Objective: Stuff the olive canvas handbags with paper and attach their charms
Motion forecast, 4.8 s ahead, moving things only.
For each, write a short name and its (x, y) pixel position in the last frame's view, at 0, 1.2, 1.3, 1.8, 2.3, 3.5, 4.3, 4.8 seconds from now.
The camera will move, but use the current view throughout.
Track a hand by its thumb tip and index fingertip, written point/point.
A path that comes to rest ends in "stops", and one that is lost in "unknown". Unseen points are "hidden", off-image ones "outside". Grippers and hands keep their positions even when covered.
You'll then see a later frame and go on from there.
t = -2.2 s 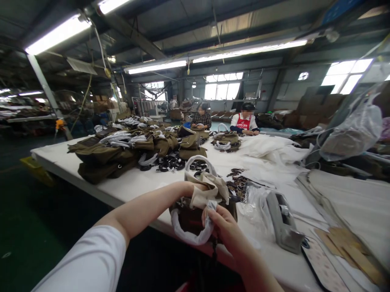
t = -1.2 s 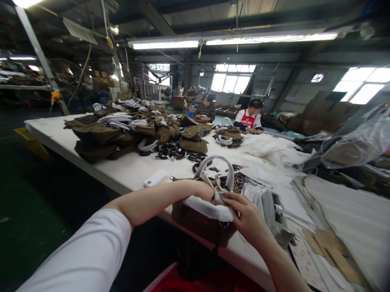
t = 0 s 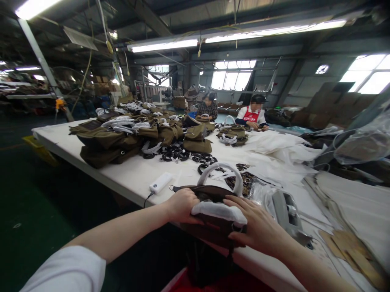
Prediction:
olive canvas handbag with white-wrapped handles: (212, 216) (211, 216) (213, 215) (213, 217) (216, 220) (224, 222) (220, 214) (216, 212)
leopard-print bag charm: hidden (234, 232) (236, 233) (234, 236) hidden (240, 241) (237, 237) (235, 239)
left hand: (203, 227)/(197, 210) (194, 212)/(190, 201) (192, 207)/(191, 199) (249, 208)/(244, 210) (256, 222)/(245, 219) (220, 203)/(213, 205) (176, 190)/(177, 199) (215, 233)/(212, 245)
right hand: (234, 233)/(224, 203) (237, 221)/(239, 214) (249, 217)/(245, 206) (258, 204)/(253, 210) (260, 212)/(255, 212) (277, 220)/(272, 219) (292, 223)/(289, 222) (247, 248)/(244, 245)

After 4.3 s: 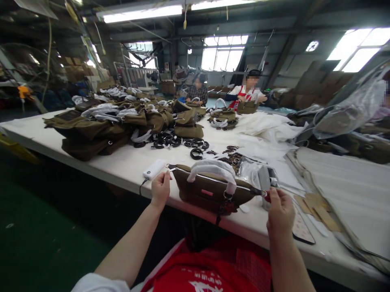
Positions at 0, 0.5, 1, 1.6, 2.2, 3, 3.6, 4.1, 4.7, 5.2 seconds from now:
left hand: (168, 172)/(170, 180) (206, 205)/(204, 215) (215, 216)/(211, 226) (221, 227)/(215, 237) (227, 240)/(220, 248) (252, 245)/(248, 249) (234, 261)/(231, 265) (231, 264)/(229, 269) (229, 255)/(227, 263) (221, 221)/(221, 223)
right hand: (272, 189)/(270, 189) (234, 214)/(231, 212) (259, 223)/(262, 220) (260, 221)/(257, 224) (253, 236)/(251, 243) (257, 238)/(251, 240) (267, 227)/(267, 233) (270, 219)/(271, 219) (236, 256)/(225, 246) (245, 233)/(239, 235)

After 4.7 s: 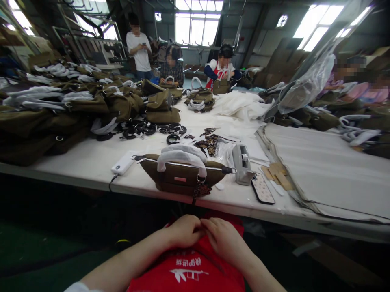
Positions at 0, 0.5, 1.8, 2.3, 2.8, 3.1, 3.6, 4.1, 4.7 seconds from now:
left hand: (204, 233)/(202, 240) (193, 205)/(194, 207) (197, 187)/(200, 185) (196, 188)/(200, 186) (195, 184)/(196, 189) (191, 180)/(195, 183) (190, 179)/(192, 183) (190, 182)/(196, 184) (199, 183)/(201, 183)
right hand: (210, 232)/(200, 225) (216, 211)/(211, 214) (210, 194)/(205, 193) (206, 192)/(202, 193) (203, 189)/(201, 196) (205, 180)/(203, 183) (201, 177)/(199, 182) (200, 179)/(199, 183) (198, 182)/(198, 183)

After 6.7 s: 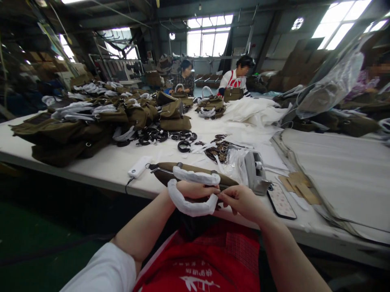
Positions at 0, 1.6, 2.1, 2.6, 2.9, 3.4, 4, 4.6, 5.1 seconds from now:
olive canvas handbag with white-wrapped handles: (193, 183) (193, 177) (193, 182) (191, 184) (186, 184) (184, 188) (189, 184) (174, 171) (180, 182)
leopard-print bag charm: hidden (214, 191) (213, 200) (208, 199) (206, 200) (203, 203) (213, 193) (202, 168) (205, 189)
white paper tag strip: hidden (228, 194) (228, 194) (228, 194) (228, 194) (228, 194) (228, 194) (222, 172) (231, 171)
left hand: (214, 175)/(212, 185) (196, 172)/(198, 175) (188, 185)/(193, 184) (174, 176)/(166, 171) (181, 162)/(178, 161) (186, 159)/(180, 163) (200, 169)/(203, 147) (178, 130)/(172, 142) (179, 134)/(174, 148)

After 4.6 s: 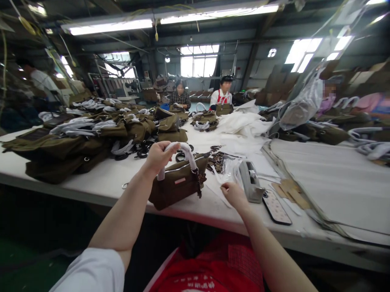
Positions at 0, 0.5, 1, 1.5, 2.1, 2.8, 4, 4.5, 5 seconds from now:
olive canvas handbag with white-wrapped handles: (177, 182) (182, 191) (188, 197) (185, 200) (188, 200) (183, 204) (181, 197) (188, 188) (192, 190)
leopard-print bag charm: (202, 178) (205, 197) hidden hidden (210, 208) (206, 212) (202, 203) (208, 197) (207, 202)
white paper tag strip: (219, 182) (227, 180) (202, 200) (188, 161) (191, 156) (185, 177) (182, 158) (189, 153) (196, 151)
left hand: (180, 145)/(174, 155) (181, 148)/(176, 160) (190, 146)/(190, 164) (195, 156)/(194, 162) (195, 157)/(191, 167) (195, 160)/(190, 172) (188, 163)/(193, 159) (190, 156)/(195, 149) (155, 181)/(145, 168)
right hand: (224, 188)/(224, 189) (230, 191)/(230, 191) (205, 197)/(199, 191) (200, 171)/(199, 169) (195, 160)/(198, 162) (196, 159)/(193, 158) (203, 155)/(204, 151) (214, 187)/(233, 166) (212, 194)/(220, 180)

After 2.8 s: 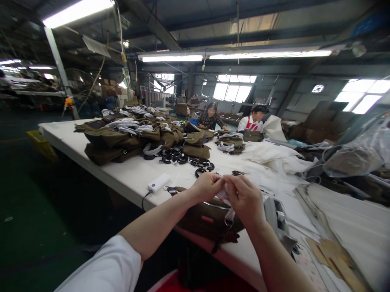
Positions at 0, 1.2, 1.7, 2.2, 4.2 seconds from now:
olive canvas handbag with white-wrapped handles: (208, 219) (206, 211) (211, 205) (213, 210) (210, 209)
leopard-print bag charm: (231, 236) (226, 225) (231, 223) (228, 228) (230, 225)
white paper tag strip: (222, 193) (226, 177) (228, 173) (227, 172) (223, 179)
left hand: (227, 180)/(219, 190) (219, 181)/(224, 178) (223, 175)/(228, 170) (184, 188)/(177, 173) (180, 194)/(182, 196)
right hand: (229, 180)/(225, 177) (239, 178)/(240, 174) (237, 214)/(262, 198) (232, 221)/(241, 209) (265, 205)/(262, 205)

